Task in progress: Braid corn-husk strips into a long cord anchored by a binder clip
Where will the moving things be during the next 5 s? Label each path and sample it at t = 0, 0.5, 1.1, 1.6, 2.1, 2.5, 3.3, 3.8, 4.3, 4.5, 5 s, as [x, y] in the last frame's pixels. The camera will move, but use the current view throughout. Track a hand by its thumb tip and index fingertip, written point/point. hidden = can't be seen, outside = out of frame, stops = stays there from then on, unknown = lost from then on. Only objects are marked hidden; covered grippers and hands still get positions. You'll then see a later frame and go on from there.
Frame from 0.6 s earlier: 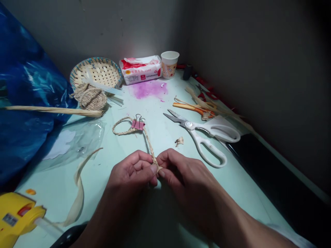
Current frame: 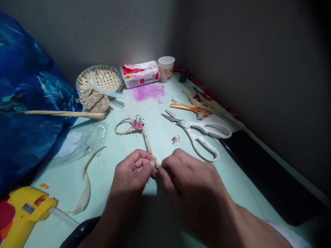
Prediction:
braided corn-husk cord: [153, 157] [149, 157] [146, 156] [146, 157] [149, 159] [147, 160] [147, 156] [147, 153] [145, 153] [147, 154] [148, 156]
left hand: [160, 159]/[153, 162] [155, 163]/[150, 162] [152, 163]/[148, 161] [149, 165]/[143, 157] [148, 168]/[151, 169] [147, 179]/[150, 198] [146, 185]/[150, 195] [154, 154]/[153, 163] [153, 156]/[149, 158] [155, 158]/[150, 156] [154, 162]/[150, 158]
right hand: [164, 168]/[165, 178] [156, 195]/[154, 197] [150, 166]/[151, 173] [149, 166]/[143, 170] [152, 166]/[153, 175] [153, 165]/[152, 177] [151, 164]/[151, 172] [150, 165]/[150, 180] [151, 163]/[153, 167] [151, 160]/[154, 165] [154, 162]/[154, 167]

